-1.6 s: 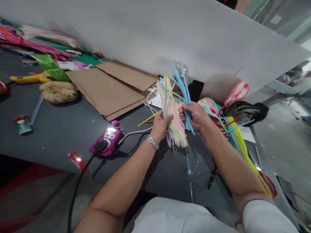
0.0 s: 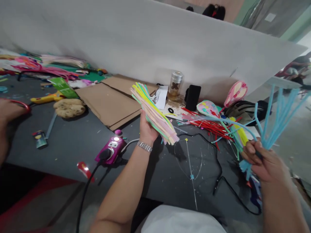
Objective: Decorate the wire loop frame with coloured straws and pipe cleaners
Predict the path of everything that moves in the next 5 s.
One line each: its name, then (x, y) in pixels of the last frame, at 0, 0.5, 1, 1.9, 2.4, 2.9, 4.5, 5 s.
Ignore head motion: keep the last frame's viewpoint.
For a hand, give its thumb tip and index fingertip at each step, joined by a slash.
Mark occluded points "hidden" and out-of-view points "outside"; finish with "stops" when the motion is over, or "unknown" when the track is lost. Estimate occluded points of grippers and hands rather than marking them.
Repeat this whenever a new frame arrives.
bundle of mixed pastel pipe cleaners: (155, 115) (162, 116) (165, 120) (162, 117) (161, 97) (171, 102) (178, 107) (178, 107)
bunch of light blue pipe cleaners: (266, 136) (236, 136) (216, 137) (227, 135) (243, 150) (243, 150) (247, 121) (261, 124)
left hand: (145, 108)/(155, 109) (165, 114)/(169, 114) (168, 119)/(172, 115) (164, 109)/(168, 108) (166, 92)/(167, 92) (178, 99)/(178, 100) (183, 163)/(175, 157) (195, 156)/(189, 153)
right hand: (253, 140)/(255, 145) (227, 148)/(225, 147) (205, 144)/(208, 153) (218, 141)/(212, 144) (235, 158)/(228, 161) (233, 158)/(228, 161) (243, 124)/(239, 127) (253, 138)/(258, 140)

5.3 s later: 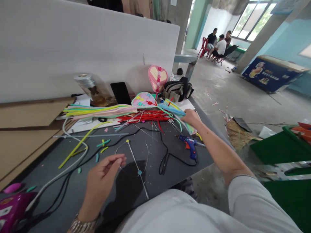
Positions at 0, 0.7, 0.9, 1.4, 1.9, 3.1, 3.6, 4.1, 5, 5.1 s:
bunch of light blue pipe cleaners: (174, 110) (156, 67) (99, 82) (108, 84) (177, 113) (180, 119) stops
bunch of yellow and mint pipe cleaners: (184, 120) (157, 85) (107, 84) (101, 106) stops
wire loop frame: (135, 161) (135, 161) (135, 161) (135, 161) (135, 161) (135, 161) (137, 161) (135, 162) (130, 165) (129, 166)
single light blue pipe cleaner: hidden hidden hidden hidden hidden (143, 133) (144, 139) (150, 151) (145, 160) (145, 161)
left hand: (122, 159)/(123, 156) (114, 152)/(116, 150) (106, 152)/(111, 149) (107, 154)/(112, 150) (106, 155)/(107, 151) (124, 145)/(124, 144) (124, 145)/(128, 143) (125, 142)/(128, 141) (124, 140)/(123, 145) (125, 140)/(124, 145)
right hand: (182, 120)/(183, 115) (164, 95)/(165, 88) (128, 94)/(127, 88) (137, 96)/(138, 96) (184, 123)/(187, 118) (144, 134)/(142, 135) (141, 138)/(141, 140) (142, 149)/(142, 152) (133, 150)/(129, 147) (133, 150)/(130, 148)

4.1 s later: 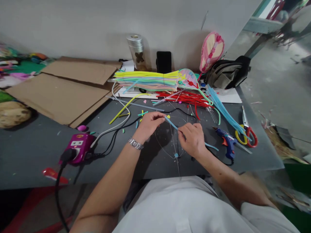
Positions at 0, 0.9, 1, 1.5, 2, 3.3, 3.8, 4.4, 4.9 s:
wire loop frame: (173, 141) (173, 143) (173, 143) (172, 143) (171, 143) (171, 144) (172, 146) (176, 151) (175, 151)
single light blue pipe cleaner: (187, 135) (185, 143) (185, 144) (183, 145) (185, 154) (187, 153) (191, 151) (196, 157) (193, 159)
left hand: (166, 119)/(167, 118) (170, 117)/(166, 122) (170, 117)/(166, 121) (170, 117)/(167, 120) (169, 117)/(167, 119) (168, 117)/(166, 121) (170, 118)/(168, 121) (172, 120)/(171, 119) (171, 120)/(173, 119)
right hand: (180, 130)/(179, 134) (173, 129)/(169, 125) (173, 129)/(169, 125) (171, 129)/(169, 128) (170, 128)/(168, 126) (172, 126)/(168, 124) (169, 121)/(172, 121) (176, 121)/(179, 125) (176, 120)/(177, 123)

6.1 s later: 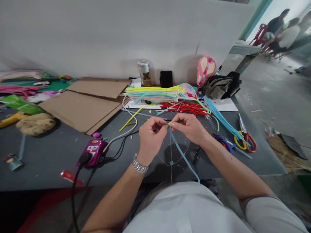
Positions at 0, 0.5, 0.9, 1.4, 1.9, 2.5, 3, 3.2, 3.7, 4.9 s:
wire loop frame: (171, 148) (169, 147) (169, 148) (170, 149) (169, 149) (168, 149) (168, 152) stops
single light blue pipe cleaner: (184, 156) (180, 156) (179, 156) (178, 179) (160, 179) (155, 182) (169, 181) (173, 181) (173, 181) (169, 182)
left hand: (167, 125)/(165, 125) (165, 125)/(167, 124) (165, 125)/(167, 123) (166, 125)/(167, 125) (165, 125)/(165, 124) (165, 125)/(164, 127) (164, 127)/(163, 128) (163, 127)/(161, 131) (163, 127)/(160, 132) (164, 129)/(159, 132)
right hand: (170, 124)/(172, 127) (168, 123)/(172, 127) (168, 123)/(172, 127) (167, 124)/(170, 126) (165, 124)/(169, 127) (164, 125)/(167, 129) (163, 127)/(165, 129) (162, 128)/(165, 130) (163, 128)/(166, 130) (168, 130)/(166, 128)

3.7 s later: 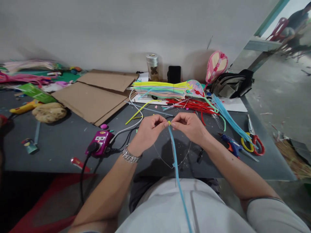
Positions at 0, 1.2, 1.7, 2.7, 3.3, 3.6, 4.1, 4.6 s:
wire loop frame: (172, 149) (172, 149) (175, 147) (171, 149) (171, 148) (172, 148) (178, 149) (190, 134)
single light blue pipe cleaner: (177, 177) (174, 177) (181, 179) (207, 169) (214, 166) (206, 174) (208, 179) (201, 171)
left hand: (170, 123)/(166, 128) (171, 125)/(165, 128) (173, 124)/(165, 127) (171, 127)/(167, 129) (171, 126)/(167, 128) (171, 126)/(167, 127) (176, 126)/(173, 128) (173, 103)/(168, 103)
right hand: (170, 124)/(172, 126) (175, 126)/(173, 124) (174, 135)/(168, 137) (173, 127)/(171, 128) (173, 126)/(173, 128) (176, 129)/(173, 131) (178, 129)/(178, 133) (183, 105)/(176, 118)

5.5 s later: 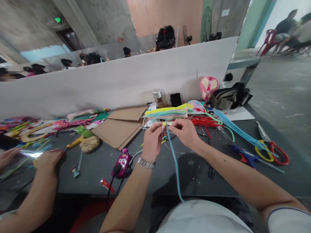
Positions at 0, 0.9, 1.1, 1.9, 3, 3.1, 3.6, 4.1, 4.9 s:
wire loop frame: (174, 135) (187, 145) (184, 143) (188, 156) (188, 158) (187, 158) (187, 161) (185, 163) (184, 164)
single light blue pipe cleaner: (176, 163) (171, 166) (172, 165) (167, 175) (167, 182) (166, 182) (163, 184) (161, 186) (160, 187)
blue hot glue gun: (246, 156) (246, 156) (246, 156) (246, 156) (249, 153) (256, 148) (193, 149) (191, 158) (189, 160)
left hand: (167, 126)/(165, 125) (175, 134)/(172, 134) (175, 135)/(171, 135) (175, 141)/(172, 143) (174, 145)/(172, 146) (173, 145)/(171, 146) (174, 147)/(172, 146) stops
right hand: (169, 127)/(173, 132) (175, 132)/(174, 133) (174, 133)/(175, 135) (173, 139)/(174, 139) (247, 160)/(252, 166) (250, 159)/(251, 156) (190, 157)/(191, 154) (190, 158)/(191, 155) (192, 158)/(192, 157)

